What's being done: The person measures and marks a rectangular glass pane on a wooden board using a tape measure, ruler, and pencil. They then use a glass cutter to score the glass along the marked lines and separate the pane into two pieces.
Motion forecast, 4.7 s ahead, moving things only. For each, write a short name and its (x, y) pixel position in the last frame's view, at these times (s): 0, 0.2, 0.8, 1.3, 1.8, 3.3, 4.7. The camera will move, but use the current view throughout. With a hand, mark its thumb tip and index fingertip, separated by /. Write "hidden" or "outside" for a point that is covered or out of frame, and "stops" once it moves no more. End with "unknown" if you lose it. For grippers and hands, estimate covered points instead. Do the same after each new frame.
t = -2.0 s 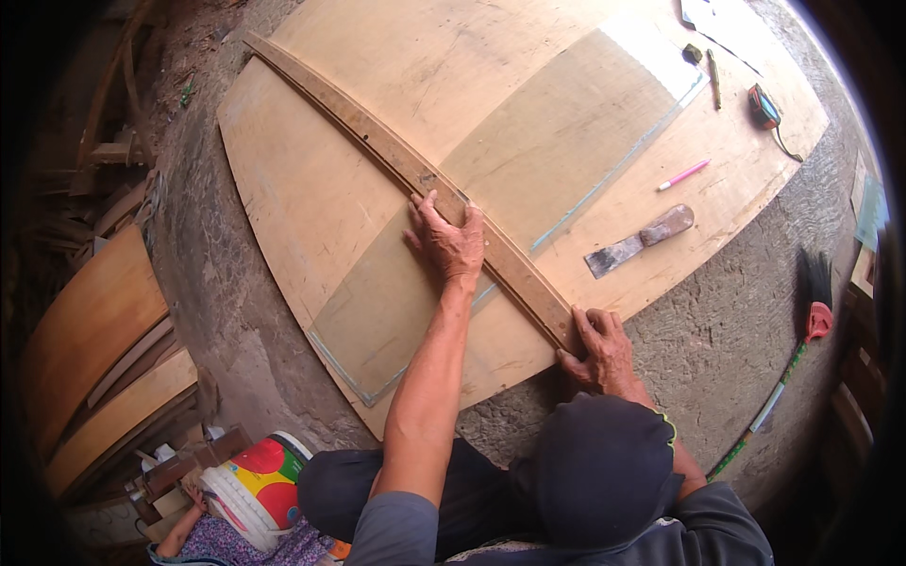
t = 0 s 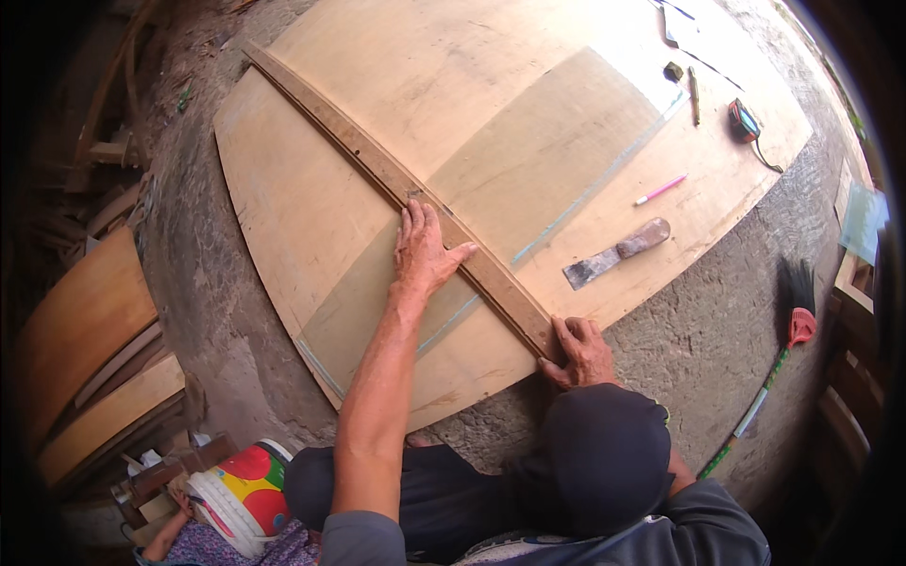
small dark bottle: (672, 71) (672, 71) (672, 71) (672, 71) (637, 57) (440, 175) (686, 218)
left hand: (472, 245)/(421, 202) (471, 247)/(421, 204) (474, 258)/(419, 201) (480, 261)/(425, 207) stops
right hand: (548, 363)/(555, 316) (546, 364)/(555, 318) (552, 352)/(556, 317) (687, 75)/(677, 61) (639, 58)/(643, 53) (455, 171)/(451, 169) (700, 106)/(703, 106)

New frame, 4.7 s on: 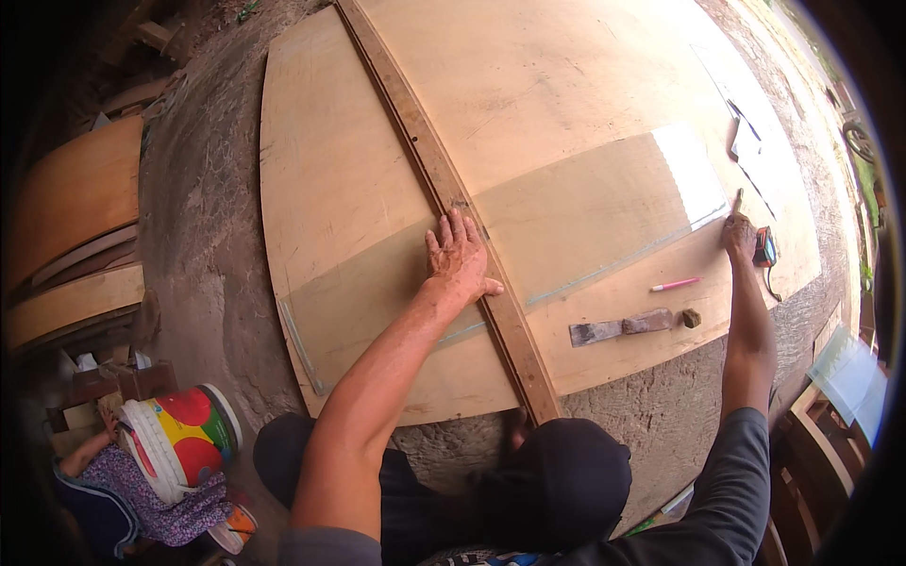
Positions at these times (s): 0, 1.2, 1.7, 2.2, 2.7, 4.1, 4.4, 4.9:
brass pen-style glass cutter: (735, 211) (574, 329) (574, 349) (545, 357) (542, 356) (494, 229) stops
right hand: (730, 219)/(732, 220) (601, 323)/(588, 309) (563, 324)/(566, 315) (529, 337)/(532, 323) (537, 336)/(536, 322) (485, 214)/(490, 209) (482, 212)/(489, 210) (474, 216)/(487, 211)

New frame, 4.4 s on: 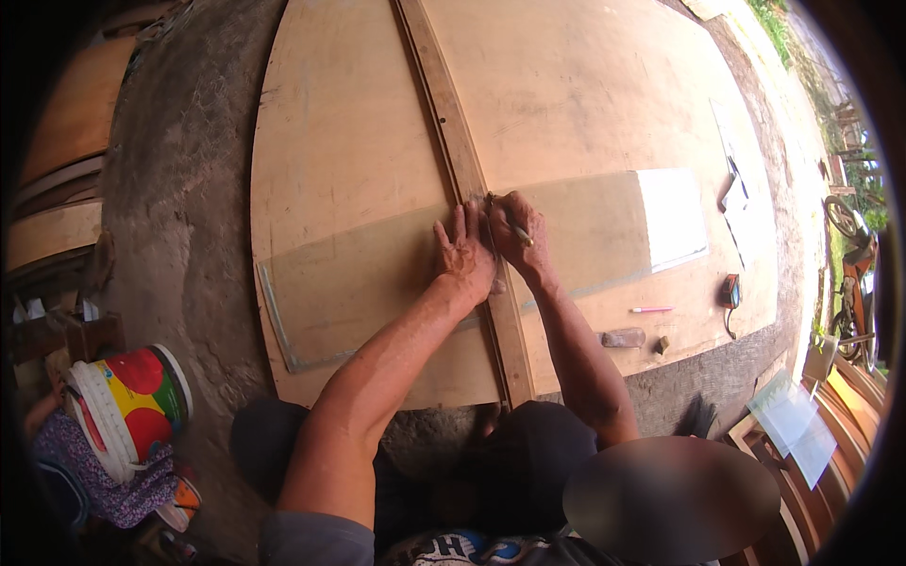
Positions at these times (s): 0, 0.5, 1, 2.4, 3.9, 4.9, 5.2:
long wooden straightedge: (471, 191) (470, 193) (469, 194) (501, 205) (516, 229) (574, 322) (672, 438)
brass pen-style glass cutter: (514, 226) (512, 233) (516, 226) (503, 219) (521, 341) (518, 355) (588, 377)
right hand: (494, 209)/(499, 208) (485, 211)/(497, 208) (492, 208)/(498, 208) (482, 211)/(496, 208) (521, 338)/(526, 333) (514, 393)/(536, 369) (567, 416)/(580, 377)

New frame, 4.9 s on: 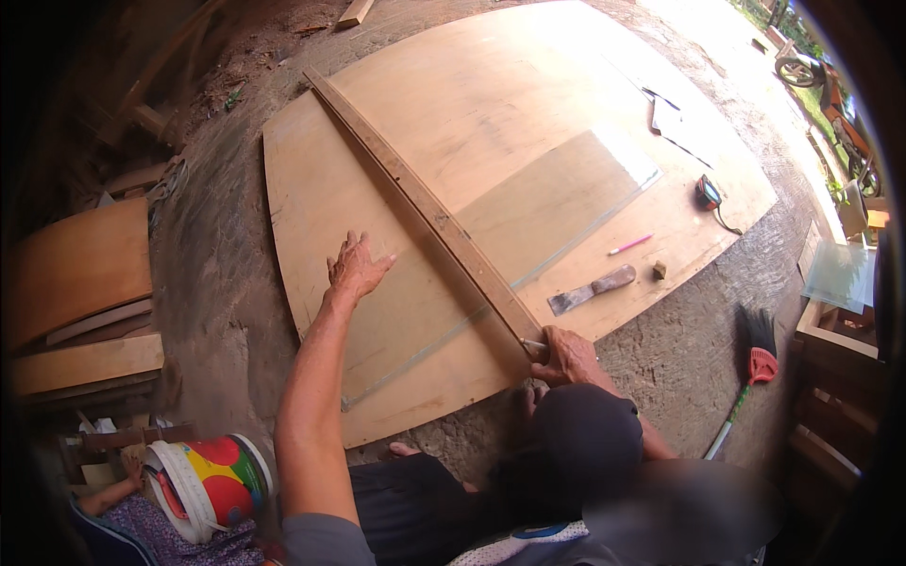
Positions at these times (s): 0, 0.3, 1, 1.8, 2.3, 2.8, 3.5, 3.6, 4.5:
long wooden straightedge: (446, 226) (480, 216) (761, 265) (744, 267) (732, 256) (668, 263) stops
brass pen-style glass cutter: (538, 344) (602, 335) (738, 350) hidden hidden (651, 225) (659, 229) stops
rectangular glass pane: (481, 259) (481, 259) (481, 259) (481, 259) (481, 259) (481, 259) (481, 259) (460, 269) (413, 272)
right hand: (535, 369)/(550, 343) (582, 363)/(587, 330) (712, 353)/(724, 342) (708, 373)/(720, 366) (716, 333)/(721, 326) (652, 226)/(654, 224) (658, 166)/(668, 172) (654, 167)/(667, 173) (406, 244)/(397, 235)

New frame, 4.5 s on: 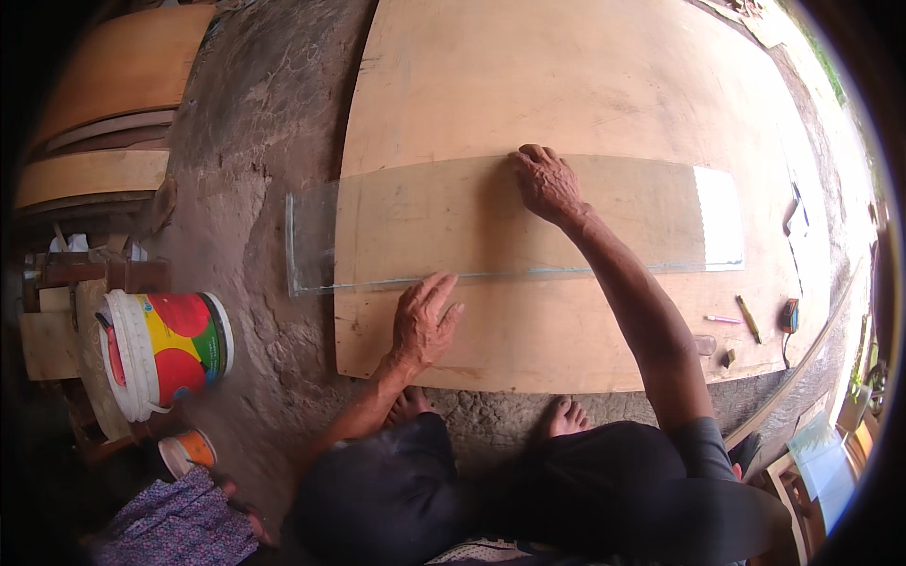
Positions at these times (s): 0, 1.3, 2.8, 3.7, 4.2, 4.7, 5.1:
rectangular glass pane: (517, 212) (520, 238) (540, 244) (525, 244) (522, 241) (520, 240) (517, 235)
left hand: (455, 306)/(447, 276) (288, 288)/(294, 292) (491, 301)/(506, 305) (498, 297)/(511, 302) (499, 297)/(510, 302) (493, 292)/(505, 295) (492, 290)/(507, 295)
right hand: (522, 175)/(516, 159) (551, 320)/(538, 319) (535, 305)/(523, 311) (543, 302)/(537, 306) stops

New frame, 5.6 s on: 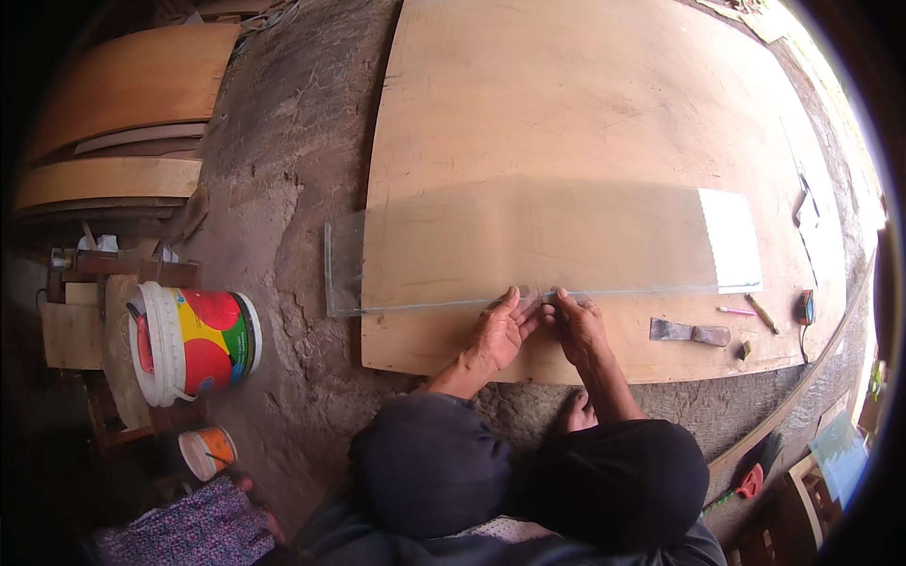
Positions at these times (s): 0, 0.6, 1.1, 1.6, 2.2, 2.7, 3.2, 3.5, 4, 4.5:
rectangular glass pane: (428, 248) (421, 255) (444, 241) (442, 244) (422, 251) (433, 239) (489, 230) (557, 226) (579, 224) (545, 220)
left hand: (509, 288)/(524, 290) (518, 285)/(534, 287) (501, 284)/(515, 284) (499, 285)/(516, 285) (481, 316)/(489, 326) (327, 272)/(328, 271) (363, 246)/(364, 240) (431, 236)/(426, 232) (456, 235)/(454, 227) (417, 246)/(420, 235)
right hand: (561, 290)/(552, 293) (564, 283)/(552, 294) (556, 275)/(540, 301) (529, 272)/(528, 268) (528, 262)/(529, 266) (533, 267)/(528, 268) (610, 263)/(604, 272) (667, 249)/(666, 265) (682, 251)/(682, 266) (656, 229)/(661, 251)

